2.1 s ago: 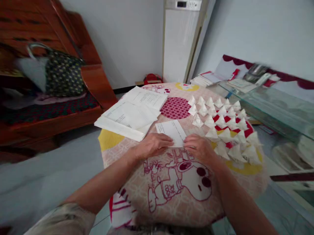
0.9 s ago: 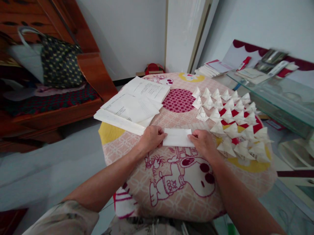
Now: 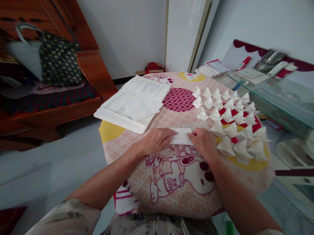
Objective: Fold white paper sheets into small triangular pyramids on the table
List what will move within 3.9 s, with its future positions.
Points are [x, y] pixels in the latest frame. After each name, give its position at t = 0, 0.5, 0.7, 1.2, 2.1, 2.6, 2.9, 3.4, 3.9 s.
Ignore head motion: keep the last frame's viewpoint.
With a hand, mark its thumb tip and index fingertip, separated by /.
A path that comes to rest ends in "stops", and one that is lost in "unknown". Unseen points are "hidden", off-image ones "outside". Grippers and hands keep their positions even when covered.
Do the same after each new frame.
left hand: [172, 139]/[178, 136] [175, 146]/[181, 139] stops
right hand: [190, 134]/[192, 139] [190, 134]/[192, 138] [190, 134]/[192, 138] [190, 134]/[192, 139] [190, 133]/[193, 139] [190, 133]/[192, 138] [190, 132]/[192, 138] [193, 129]/[192, 131] [185, 143]/[182, 145]

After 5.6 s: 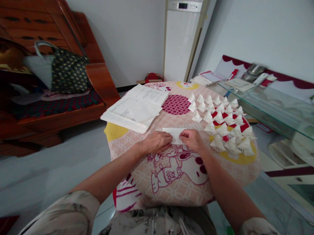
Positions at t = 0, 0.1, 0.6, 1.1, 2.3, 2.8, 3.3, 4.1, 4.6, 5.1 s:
white paper sheet: [175, 135] [175, 135] [177, 141] [178, 141] [173, 136] [177, 126] [178, 139] [178, 143] [178, 138] [177, 138]
right hand: [181, 138]/[180, 139] [182, 135]/[181, 137] [183, 133]/[183, 135] [184, 133]/[184, 136] [188, 127]/[189, 132] [188, 128]/[190, 131] [192, 131]/[187, 128] [192, 149]/[182, 149] [187, 143]/[183, 135] [185, 139]/[185, 132]

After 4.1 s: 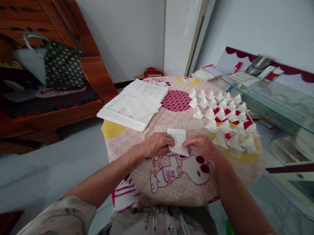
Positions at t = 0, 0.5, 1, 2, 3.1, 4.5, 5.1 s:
left hand: [170, 148]/[175, 149] [170, 136]/[165, 141] [169, 134]/[168, 136] [169, 132]/[168, 134] [169, 132]/[168, 131] [173, 143]/[182, 144] [172, 142]/[178, 145]
right hand: [193, 148]/[183, 148] [188, 141]/[184, 133] [185, 137]/[185, 129] [185, 138]/[183, 135] [184, 137]/[182, 133] [184, 138]/[181, 138] [184, 141]/[182, 142]

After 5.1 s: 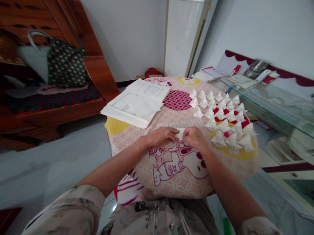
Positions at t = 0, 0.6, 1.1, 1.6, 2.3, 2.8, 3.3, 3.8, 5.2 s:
white paper sheet: [180, 134] [179, 133] [175, 133] [180, 132] [177, 136] [180, 133] [180, 134] [177, 131] [177, 128]
left hand: [173, 139]/[178, 142] [173, 140]/[180, 142] [164, 140]/[169, 142] unknown
right hand: [185, 138]/[183, 139] [182, 136]/[181, 135] [183, 137]/[181, 135] [187, 128]/[186, 130] [184, 129]/[184, 132] [188, 127]/[188, 129] [187, 127]/[188, 130] [185, 128]/[186, 135] [184, 129]/[185, 130]

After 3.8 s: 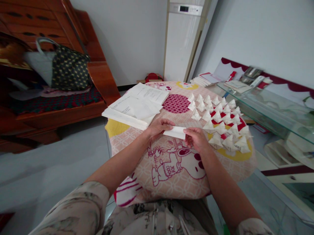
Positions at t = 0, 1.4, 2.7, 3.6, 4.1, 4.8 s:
white paper sheet: [176, 133] [175, 130] [178, 131] [176, 139] stops
left hand: [174, 129]/[174, 126] [175, 128]/[173, 125] [172, 134]/[176, 134] [164, 144]/[172, 148] [171, 139]/[170, 141] [171, 139]/[169, 139]
right hand: [183, 130]/[184, 136] [182, 130]/[183, 132] [184, 134]/[179, 137] [181, 150]/[176, 151] [181, 152]/[177, 153] [181, 153]/[178, 155]

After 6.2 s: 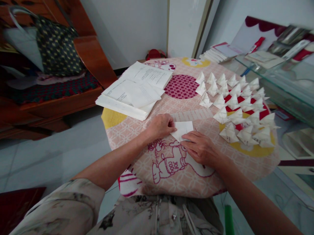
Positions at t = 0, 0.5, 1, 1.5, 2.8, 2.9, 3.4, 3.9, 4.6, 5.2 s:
left hand: [175, 129]/[172, 129] [175, 129]/[172, 129] [175, 129]/[172, 129] [175, 129]/[172, 129] [175, 132]/[179, 120] [174, 134]/[179, 118] [162, 126]/[173, 117] [172, 131]/[178, 133] [172, 131]/[178, 132] [173, 139]/[179, 141]
right hand: [185, 147]/[182, 148] [184, 147]/[179, 145] [179, 144]/[176, 142] [181, 146]/[181, 147] [179, 142]/[174, 140] [179, 142]/[174, 140] [179, 142]/[175, 141] [177, 143]/[172, 139] [185, 144]/[182, 144] [193, 137]/[184, 137]

